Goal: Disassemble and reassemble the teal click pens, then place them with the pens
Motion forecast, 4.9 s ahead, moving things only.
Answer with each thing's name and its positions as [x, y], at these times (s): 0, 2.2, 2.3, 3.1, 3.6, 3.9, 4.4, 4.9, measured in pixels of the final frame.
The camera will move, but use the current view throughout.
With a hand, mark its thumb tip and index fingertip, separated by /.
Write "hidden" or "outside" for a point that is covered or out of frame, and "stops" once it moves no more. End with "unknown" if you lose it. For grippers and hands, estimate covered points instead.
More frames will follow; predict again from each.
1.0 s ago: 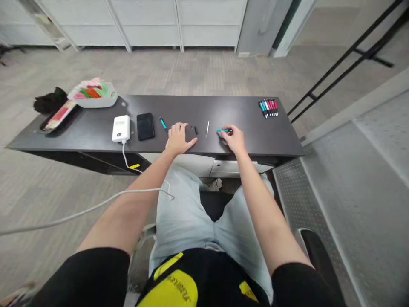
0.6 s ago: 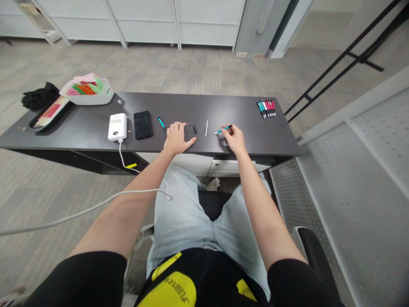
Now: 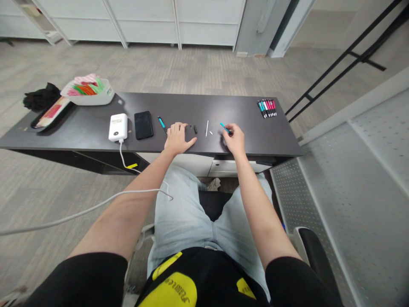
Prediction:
teal click pen barrel: [226, 128] [222, 131] [222, 131] [222, 131] [222, 132] [221, 125] [226, 99] [226, 99]
small white click plunger: [211, 133] [211, 133] [211, 133] [211, 133] hidden hidden hidden [212, 94]
left hand: [194, 138]/[187, 126] [182, 177]/[178, 177] [183, 177]/[178, 177] [196, 141]/[199, 142] [210, 134]/[210, 135] [211, 125]/[211, 126] [210, 94]/[211, 94] [214, 91]/[210, 94]

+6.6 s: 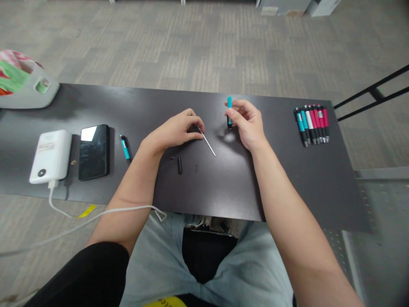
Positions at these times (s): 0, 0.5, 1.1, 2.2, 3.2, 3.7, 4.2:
teal click pen barrel: [229, 112] [243, 104] [239, 108] [217, 117] [223, 114] [229, 112] [228, 113]
thin white ink refill: [208, 144] [213, 131] [213, 113] [211, 104] [220, 100] [225, 93] [225, 93]
small metal pen spring: [196, 168] [196, 168] [196, 168] [196, 168] [196, 168] [196, 168] [206, 165]
left hand: [203, 136]/[203, 133] [203, 133]/[199, 129] [204, 117]/[204, 118] [215, 105]/[207, 105] [215, 135]/[207, 127] [200, 166]/[202, 163] [209, 165]/[206, 165]
right hand: [221, 104]/[226, 106] [239, 95]/[239, 97] [233, 100]/[234, 103] [210, 123]/[213, 119] [215, 116]/[219, 113] [220, 108]/[225, 108] [221, 110]/[224, 109]

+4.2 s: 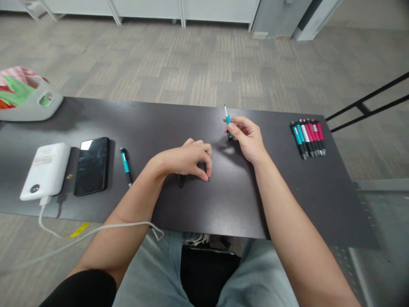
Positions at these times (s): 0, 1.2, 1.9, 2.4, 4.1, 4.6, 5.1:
teal click pen barrel: [229, 127] [225, 132] [224, 129] [240, 138] outside [252, 250] [242, 218]
thin white ink refill: [226, 110] [211, 127] [219, 119] [250, 121] outside hidden hidden
small metal pen spring: [209, 180] [208, 119] hidden hidden hidden hidden hidden
left hand: [210, 177]/[207, 177] [207, 125]/[205, 122] [192, 121]/[191, 121] [175, 174]/[177, 170] [184, 171]/[185, 157] stops
right hand: [222, 124]/[224, 123] [216, 133]/[214, 130] [217, 132]/[220, 128] [236, 136]/[242, 131] outside/[286, 271] unknown

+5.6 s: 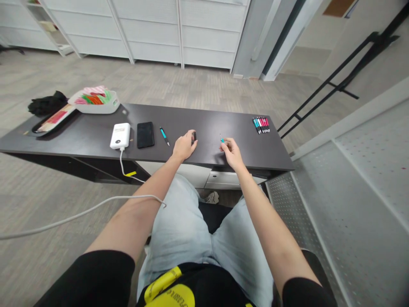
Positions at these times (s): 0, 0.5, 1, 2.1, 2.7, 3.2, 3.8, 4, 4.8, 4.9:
teal click pen barrel: [224, 143] [220, 145] [218, 145] [216, 148] stops
black pen grip section: [194, 136] [197, 137] [200, 142] [204, 146] stops
left hand: [196, 141]/[197, 131] [195, 141]/[199, 135] [195, 143]/[198, 140] [199, 146]/[201, 144] stops
right hand: [219, 141]/[223, 141] [214, 144]/[213, 144] [214, 145]/[212, 144] [210, 148]/[212, 149] stops

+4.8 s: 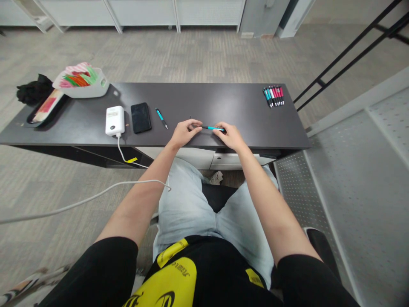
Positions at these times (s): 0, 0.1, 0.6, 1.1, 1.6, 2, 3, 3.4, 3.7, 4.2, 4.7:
metal pen tip cone: [190, 117] [190, 117] [190, 117] [190, 117] [190, 117] [190, 117] [199, 122] [200, 123] [201, 124] [202, 126] hidden
left hand: [201, 129]/[202, 127] [202, 128]/[202, 129] [202, 127]/[200, 136] [202, 128]/[200, 134] [204, 129]/[202, 132] [190, 118]/[187, 111] [202, 124]/[201, 124] [204, 125]/[202, 125] [204, 126]/[202, 127] [205, 126]/[201, 128] [204, 122]/[202, 131]

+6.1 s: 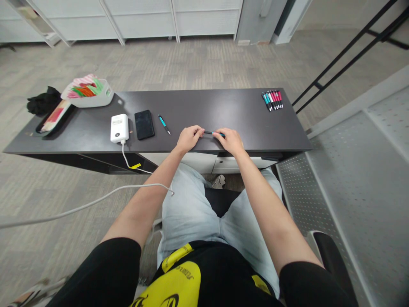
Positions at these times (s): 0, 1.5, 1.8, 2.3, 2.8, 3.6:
teal click pen barrel: [219, 134] [247, 115] [248, 118] [252, 121] [260, 109] [262, 99]
black pen grip section: [208, 132] hidden hidden [256, 128] [262, 115] [265, 106]
left hand: [203, 130]/[203, 136] [205, 131]/[205, 124] stops
right hand: [213, 133]/[210, 136] [246, 116]/[241, 115] [252, 117]/[246, 117] [257, 125]/[257, 127] [262, 117]/[261, 118] [281, 105]/[285, 104]

